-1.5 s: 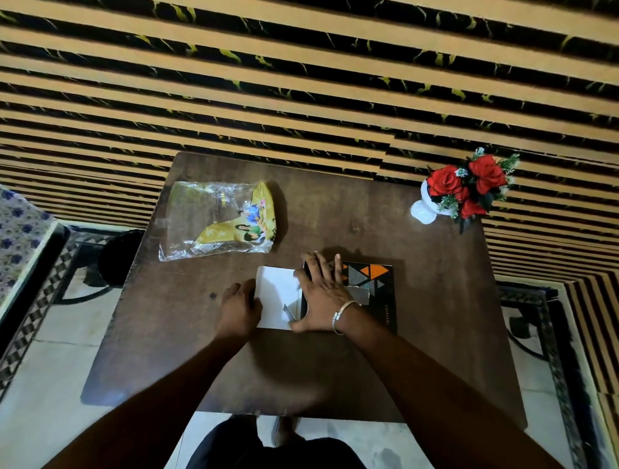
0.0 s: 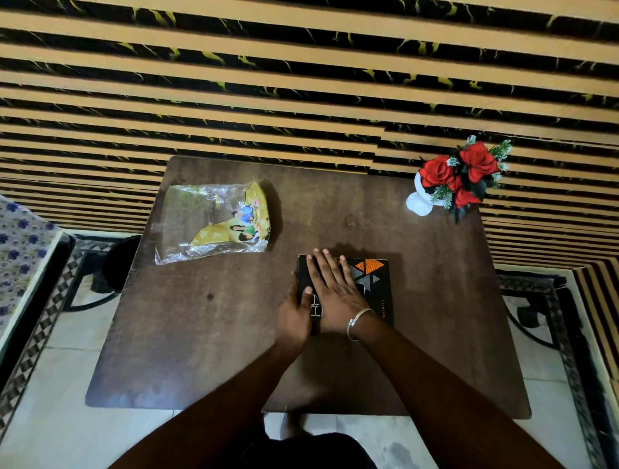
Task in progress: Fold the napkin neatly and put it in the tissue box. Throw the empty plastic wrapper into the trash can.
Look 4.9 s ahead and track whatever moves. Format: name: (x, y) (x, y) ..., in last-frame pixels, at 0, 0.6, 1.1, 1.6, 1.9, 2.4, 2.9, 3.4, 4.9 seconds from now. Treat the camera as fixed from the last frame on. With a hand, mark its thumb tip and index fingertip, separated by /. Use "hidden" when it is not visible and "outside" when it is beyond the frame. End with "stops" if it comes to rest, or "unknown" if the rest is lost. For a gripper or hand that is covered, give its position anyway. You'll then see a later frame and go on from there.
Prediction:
black tissue box with orange triangles: (344, 293) (344, 289) (339, 214) (331, 182) (330, 187) (336, 184) stops
clear and yellow plastic wrapper: (215, 221) (215, 221) (215, 221) (215, 221) (215, 221) (215, 221) (224, 217) (227, 223) outside
left hand: (311, 287)/(300, 273) (312, 280)/(291, 265) (307, 197)/(302, 188) (298, 158)/(298, 157) (296, 160)/(296, 158) (241, 188)/(212, 154) (207, 231)/(190, 196) (223, 235)/(224, 228) outside
right hand: (307, 323)/(310, 256) (374, 286)/(392, 279) (375, 207)/(382, 199) (360, 165)/(368, 156) (357, 168)/(366, 158) (284, 178)/(295, 139) (248, 245)/(242, 195) (234, 244)/(229, 216) outside

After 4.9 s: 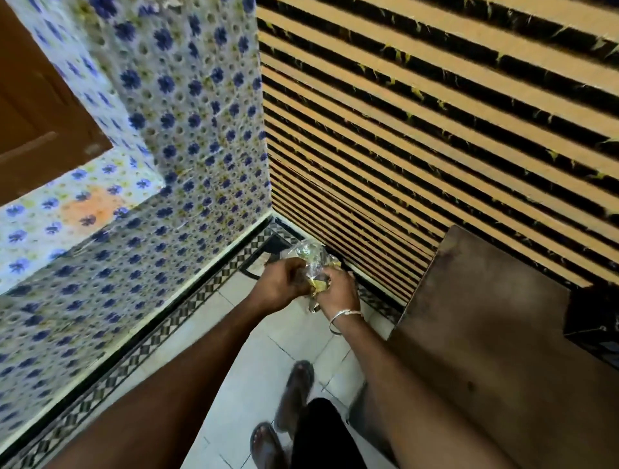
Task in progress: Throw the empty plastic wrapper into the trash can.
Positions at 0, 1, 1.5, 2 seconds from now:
clear and yellow plastic wrapper: (311, 265) (319, 254) (319, 276) (318, 265)
left hand: (312, 291)/(310, 280) (314, 262)/(317, 262) (316, 282)/(317, 283) (311, 261)/(313, 262)
right hand: (316, 293)/(315, 276) (320, 263)/(319, 260) (321, 276)/(320, 281) unknown

